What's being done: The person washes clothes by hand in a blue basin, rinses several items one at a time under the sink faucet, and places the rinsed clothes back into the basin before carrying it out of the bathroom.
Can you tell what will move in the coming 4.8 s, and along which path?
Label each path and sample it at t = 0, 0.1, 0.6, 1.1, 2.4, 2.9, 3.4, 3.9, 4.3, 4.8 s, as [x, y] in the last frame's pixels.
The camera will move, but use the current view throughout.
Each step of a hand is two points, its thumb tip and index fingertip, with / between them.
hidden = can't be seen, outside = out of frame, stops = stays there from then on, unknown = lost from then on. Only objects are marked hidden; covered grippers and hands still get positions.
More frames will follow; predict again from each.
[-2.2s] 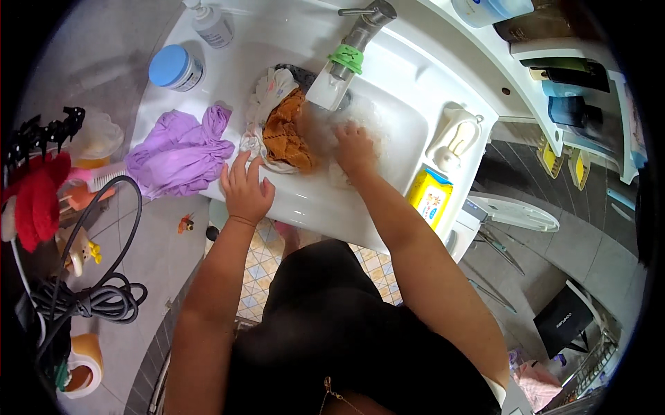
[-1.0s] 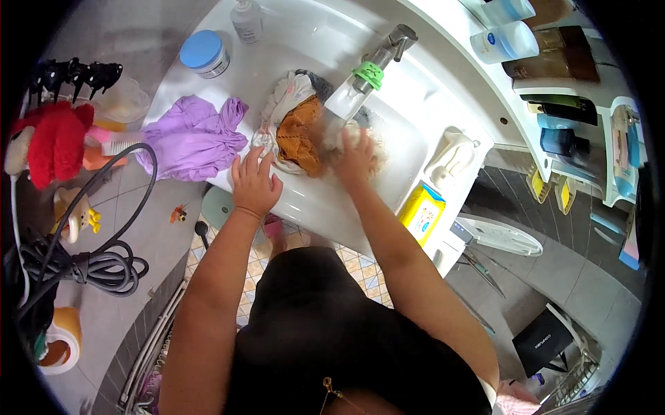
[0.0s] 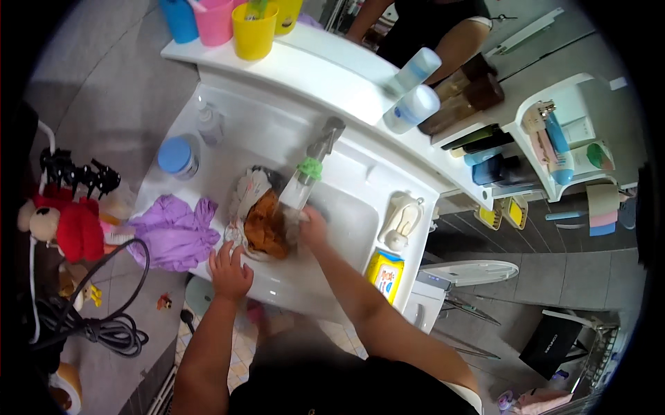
beige patterned garment: [299, 230] [306, 227] [315, 241] [313, 242] [304, 239] [303, 222] [305, 238] [313, 240] [314, 227] [317, 231]
right hand: [301, 217]/[299, 209] [314, 223]/[313, 216] [296, 232]/[300, 227] [303, 239]/[305, 221] [315, 230]/[325, 209] [308, 218]/[312, 218] [296, 224]/[305, 218] [302, 230]/[311, 221] [311, 231]/[320, 214] [295, 237]/[298, 221]

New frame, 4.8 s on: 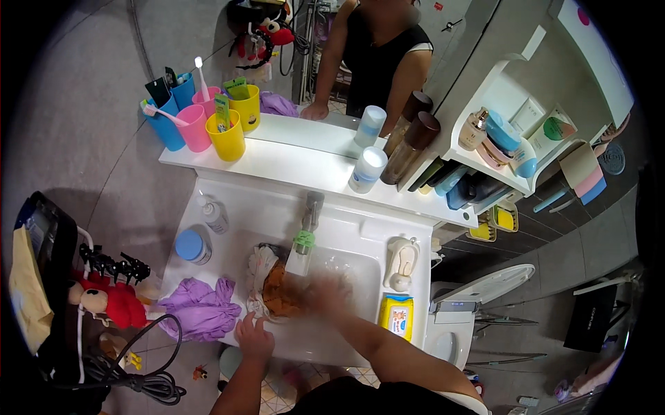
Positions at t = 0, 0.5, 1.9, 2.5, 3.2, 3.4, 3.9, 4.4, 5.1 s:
beige patterned garment: [327, 290] [315, 289] [324, 293] [343, 312] [339, 228] [337, 227] [342, 230] stops
orange-brown garment: [279, 290] [279, 290] [279, 290] [279, 290] [279, 290] [279, 290] [295, 295] [314, 292] [311, 294]
right hand: [309, 299]/[310, 285] [326, 280]/[329, 275] [326, 280]/[335, 260] [307, 320]/[310, 300] [333, 223]/[335, 204] [326, 253]/[327, 236] [316, 292]/[313, 290] [316, 292]/[319, 275] [348, 277]/[343, 271]

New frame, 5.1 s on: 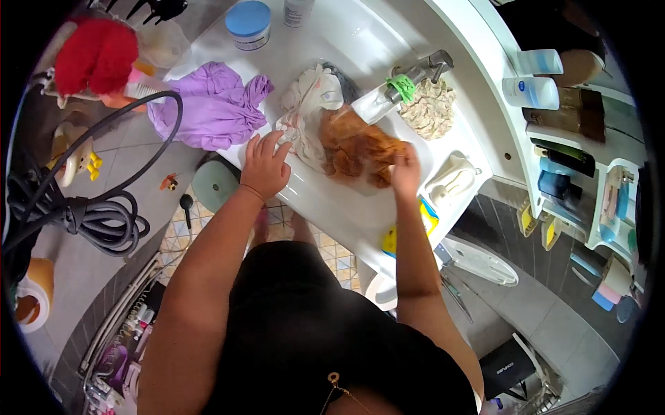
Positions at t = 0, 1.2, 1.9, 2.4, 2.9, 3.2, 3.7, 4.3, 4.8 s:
orange-brown garment: [359, 147] [374, 156] [361, 161] [514, 203] [408, 158] [373, 151] [365, 150] [494, 135] [430, 113]
right hand: [400, 155]/[398, 145] [373, 157]/[386, 146] [362, 161]/[371, 151] [597, 248]/[605, 213] [436, 158]/[441, 147] [373, 147]/[385, 138] [368, 153]/[377, 149] [528, 157]/[531, 150] [438, 120]/[446, 104]

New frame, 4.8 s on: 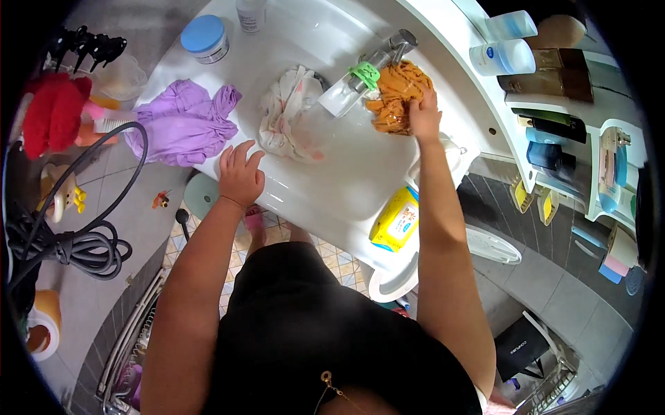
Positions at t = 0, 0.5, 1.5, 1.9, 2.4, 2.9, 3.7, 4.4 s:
white garment with pink print: [290, 113] [292, 105] [315, 133] [403, 160] [425, 158] [350, 141] [321, 142] [408, 143]
right hand: [413, 103]/[419, 86] [280, 141]/[286, 120] [334, 168]/[339, 154] [457, 163]/[456, 130] [473, 164]/[474, 116] [328, 151]/[340, 125] [319, 170]/[331, 146] [451, 155]/[457, 123]

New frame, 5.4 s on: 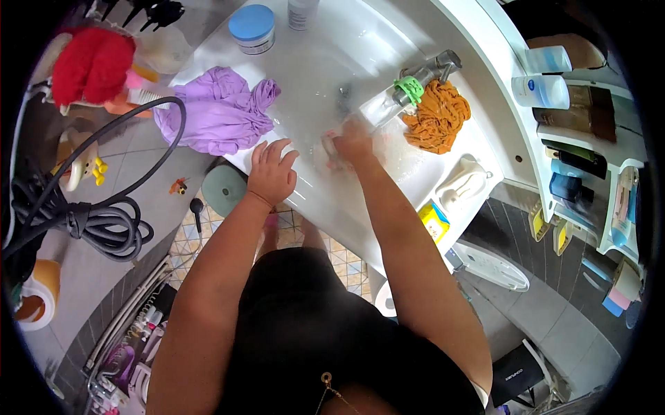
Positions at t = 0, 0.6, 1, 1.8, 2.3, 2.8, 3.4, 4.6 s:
white garment with pink print: [366, 151] [358, 160] [431, 190] [370, 172] [366, 176] stops
small dark gray sock: [344, 99] [390, 124] [438, 158] [389, 155] hidden hidden hidden hidden
left hand: [287, 169]/[293, 154] [287, 169]/[294, 154] [290, 168]/[295, 153] [289, 164]/[295, 150] [268, 164]/[271, 151] [283, 277]/[281, 268] [280, 277]/[279, 271] [279, 279]/[278, 274]
right hand: [332, 132]/[342, 117] [366, 143]/[368, 130] [461, 197]/[460, 166] [389, 168]/[400, 157] [355, 245]/[358, 236] [325, 218]/[333, 208] [333, 176]/[339, 168] [335, 227]/[332, 222]

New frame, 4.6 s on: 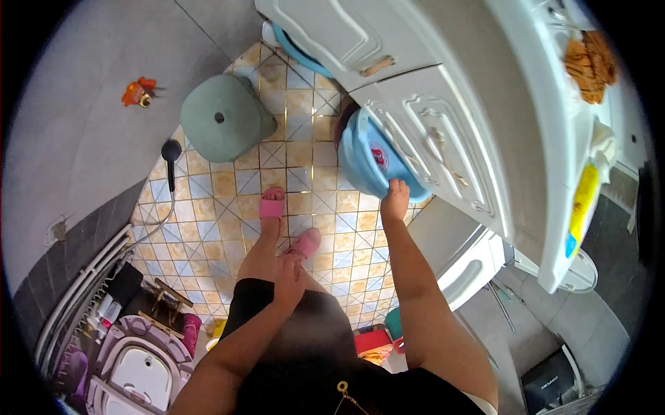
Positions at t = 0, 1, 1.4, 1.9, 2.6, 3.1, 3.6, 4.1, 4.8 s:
orange-brown garment: [590, 66] [590, 66] [590, 66] [590, 66] [590, 66] [590, 66] [584, 48] hidden hidden
white garment with pink print: [571, 85] [571, 85] [558, 70] [499, 70] hidden hidden hidden hidden hidden
light blue plastic basin with red logo: [379, 158] [335, 230] [199, 217] hidden hidden [592, 64] [581, 64] [600, 66] hidden
left hand: [299, 269]/[298, 260] [186, 313]/[209, 254] outside/[119, 367] unknown
right hand: [392, 192]/[389, 184] [354, 397]/[355, 390] [546, 100]/[554, 83] [510, 69]/[507, 59] unknown

